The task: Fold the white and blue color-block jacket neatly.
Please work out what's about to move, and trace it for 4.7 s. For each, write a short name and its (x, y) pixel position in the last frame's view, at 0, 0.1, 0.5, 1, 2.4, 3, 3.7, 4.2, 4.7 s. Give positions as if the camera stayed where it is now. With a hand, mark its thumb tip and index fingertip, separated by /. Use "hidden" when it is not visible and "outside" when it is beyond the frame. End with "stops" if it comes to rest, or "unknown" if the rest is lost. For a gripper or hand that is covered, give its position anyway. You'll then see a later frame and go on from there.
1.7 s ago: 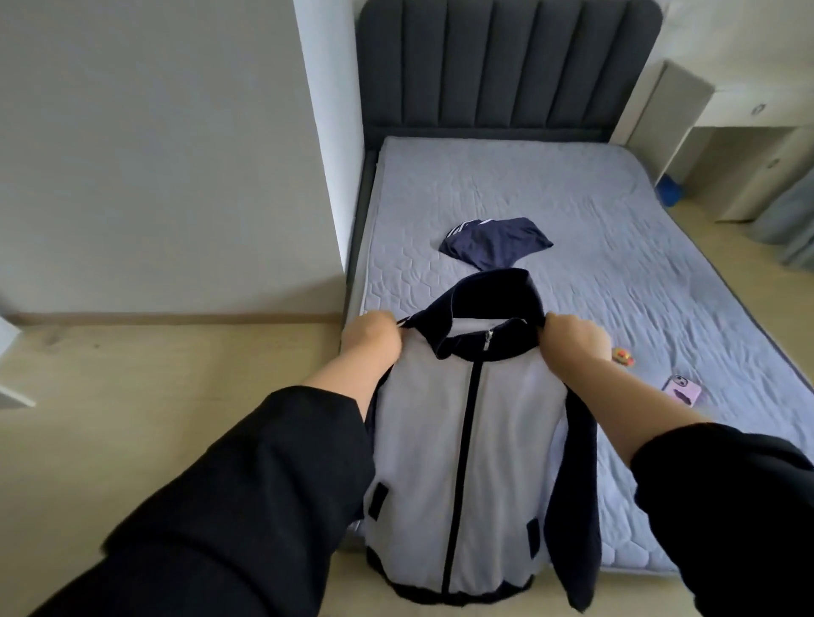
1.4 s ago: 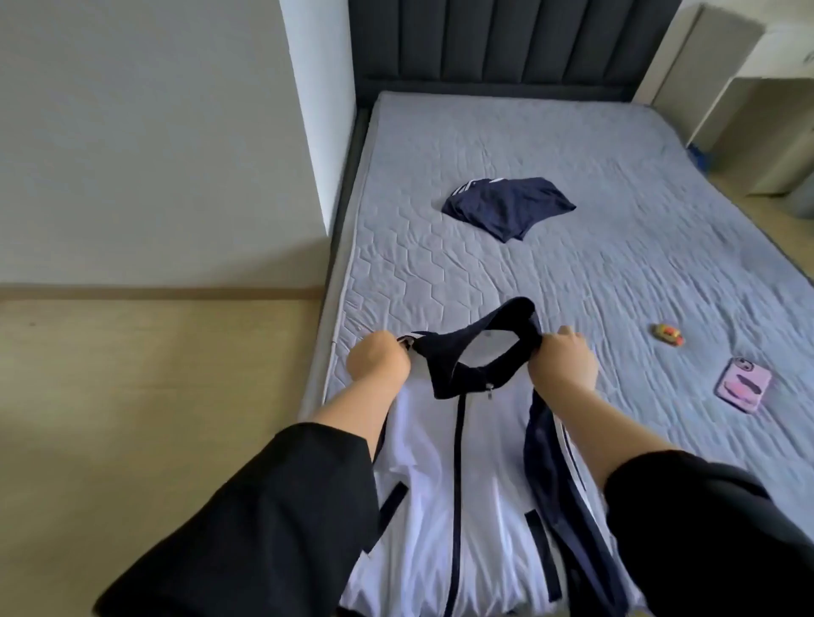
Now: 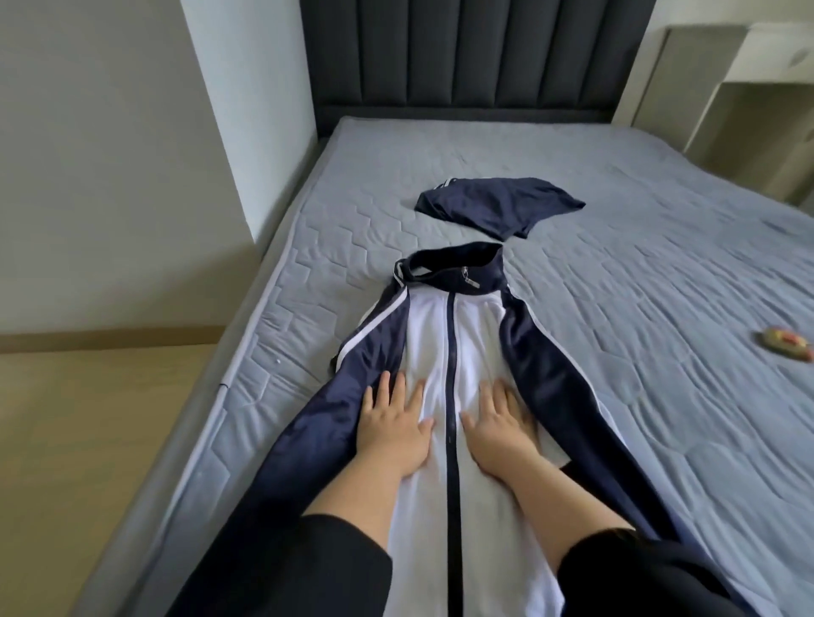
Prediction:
white and navy zip-up jacket: (452, 439) (451, 441) (453, 444) (439, 490) (431, 513) (426, 557) (441, 508) (447, 511) (454, 527)
left hand: (430, 410)/(419, 372) (428, 412)/(417, 373) (423, 458)/(414, 411) (302, 551)/(255, 484) outside/(375, 567) outside outside outside outside
right hand: (465, 409)/(486, 379) (469, 413)/(487, 381) (480, 471)/(492, 431) (382, 575)/(415, 516) outside/(436, 595) outside outside outside outside

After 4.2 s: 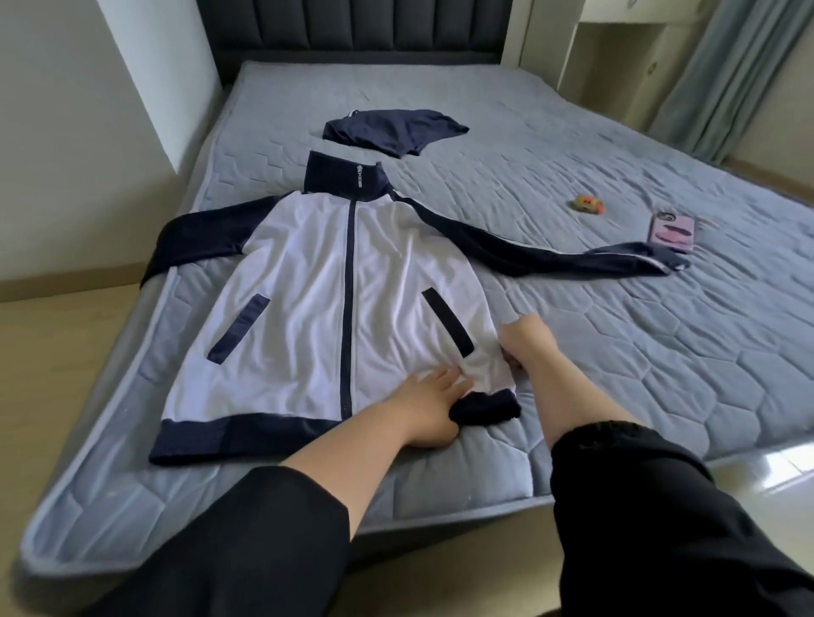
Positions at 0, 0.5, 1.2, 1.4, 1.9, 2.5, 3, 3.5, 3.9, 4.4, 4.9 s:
left hand: (446, 421)/(469, 373) (479, 443)/(464, 413) (450, 322)/(443, 291) (449, 322)/(442, 290) (400, 303)/(406, 308) (312, 313)/(317, 307) (379, 324)/(375, 328) (367, 349)/(373, 355) (281, 344)/(294, 341) (283, 336)/(301, 341) (235, 365)/(221, 366)
right hand: (504, 333)/(507, 346) (499, 361)/(514, 370) (556, 292)/(574, 255) (566, 278)/(566, 268) (421, 206)/(425, 224) (383, 350)/(413, 339) (412, 307)/(414, 307) (424, 344)/(430, 349) (404, 327)/(402, 347) (343, 305)/(336, 347) (336, 328)/(333, 329)

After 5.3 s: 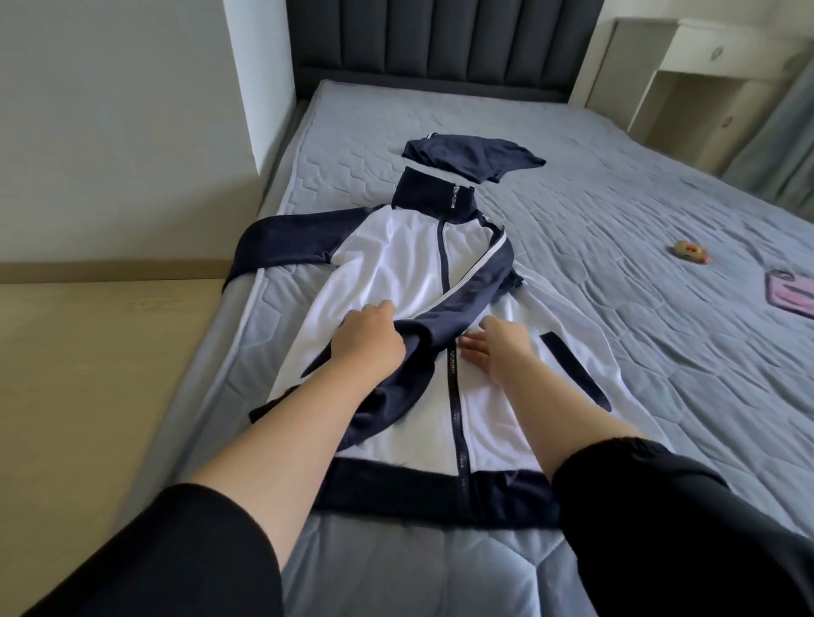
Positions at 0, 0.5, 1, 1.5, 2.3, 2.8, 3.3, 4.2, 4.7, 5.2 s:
white and navy zip-up jacket: (450, 335) (443, 322) (443, 318) (445, 315) (454, 309) (438, 328) (453, 328) (453, 338) (446, 339) (442, 337)
left hand: (380, 328)/(386, 311) (474, 282)/(460, 277) (451, 263)/(441, 269) (487, 244)/(481, 247) (519, 241)/(522, 237) (479, 288)/(475, 268) (426, 322)/(408, 328) (400, 323)/(382, 309) (460, 315)/(453, 282) (463, 329)/(453, 294)
right hand: (477, 334)/(470, 333) (507, 277)/(505, 276) (555, 287)/(556, 296) (542, 273)/(553, 283) (561, 276)/(582, 288) (563, 293)/(567, 289) (503, 328)/(510, 342) (503, 332)/(516, 297) (504, 293)/(501, 270) (498, 292)/(495, 273)

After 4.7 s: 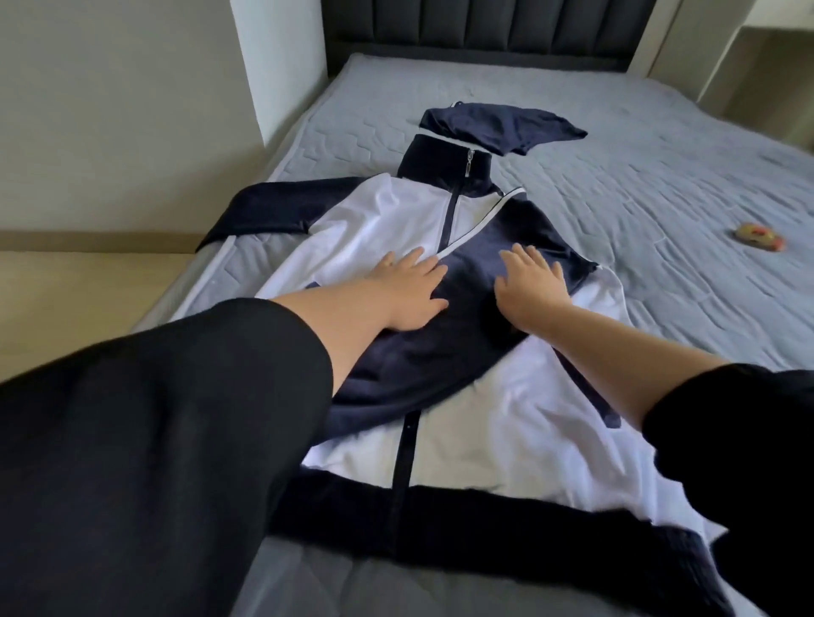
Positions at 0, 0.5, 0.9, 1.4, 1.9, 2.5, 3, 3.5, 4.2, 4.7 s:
white and navy zip-up jacket: (430, 324) (429, 323) (438, 324) (430, 307) (426, 314) (439, 320) stops
left hand: (444, 297)/(442, 259) (449, 314)/(444, 274) (423, 289)/(424, 262) (261, 210)/(276, 218) (227, 162)/(230, 178) (353, 295)/(384, 277) (464, 327)/(467, 277) (458, 343)/(487, 347) (359, 295)/(377, 312) (353, 285)/(363, 286)
right hand: (500, 274)/(502, 248) (500, 275)/(502, 253) (470, 253)/(486, 237) (378, 252)/(397, 236) (378, 253)/(395, 241) (592, 228)/(548, 244) (572, 290)/(566, 300) (584, 302)/(568, 329) (595, 378)/(577, 380) (534, 330)/(538, 335)

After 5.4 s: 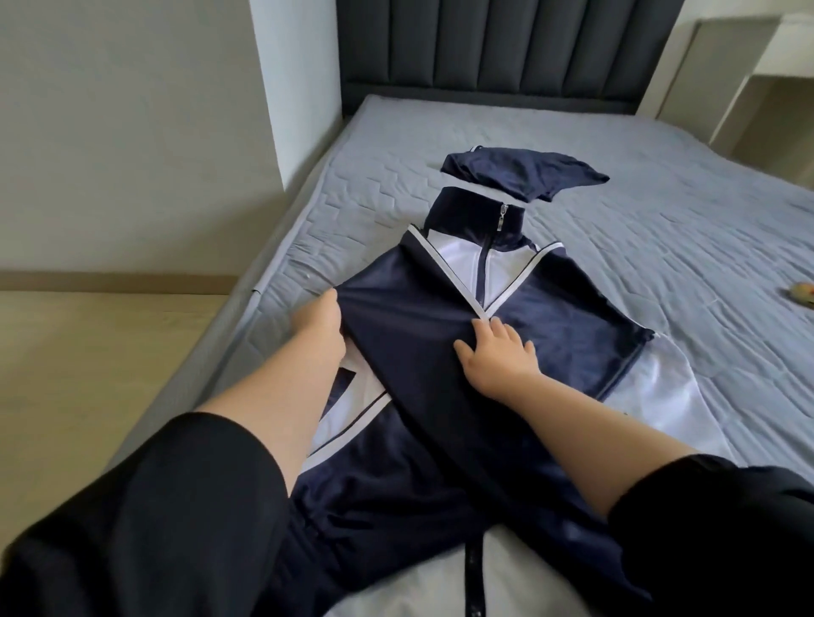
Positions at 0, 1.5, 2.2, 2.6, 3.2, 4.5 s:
white and navy zip-up jacket: (478, 407) (475, 388) (484, 397) (480, 410) (472, 400) (482, 406)
left hand: (340, 291)/(343, 300) (381, 314)/(359, 277) (377, 310)/(363, 275) (398, 313)/(393, 278) (408, 322)/(401, 288) (461, 284)/(444, 251)
right hand: (459, 340)/(475, 319) (400, 257)/(403, 245) (427, 346)/(433, 311) (454, 345)/(459, 316) (488, 269)/(499, 237) (493, 344)/(496, 365)

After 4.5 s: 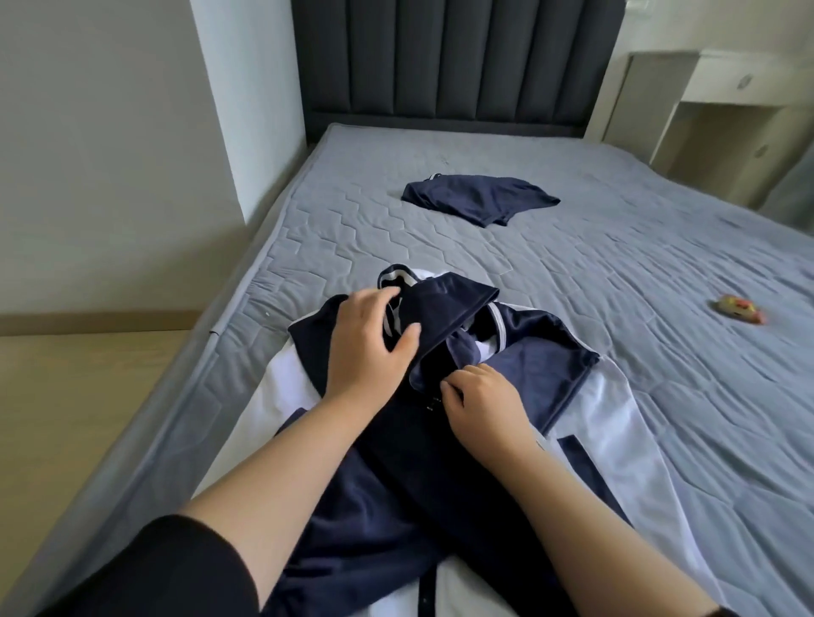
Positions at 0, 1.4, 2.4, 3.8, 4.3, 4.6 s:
white and navy zip-up jacket: (439, 439) (438, 456) stops
left hand: (412, 322)/(395, 290) (361, 380)/(380, 373) (359, 328)/(371, 351) (353, 314)/(352, 323) (364, 334)/(361, 341) (371, 368)/(361, 355)
right hand: (447, 376)/(452, 396) (551, 378)/(538, 369) (545, 358)/(529, 372) (530, 336)/(515, 355) (508, 392)/(501, 383) (510, 395)/(505, 384)

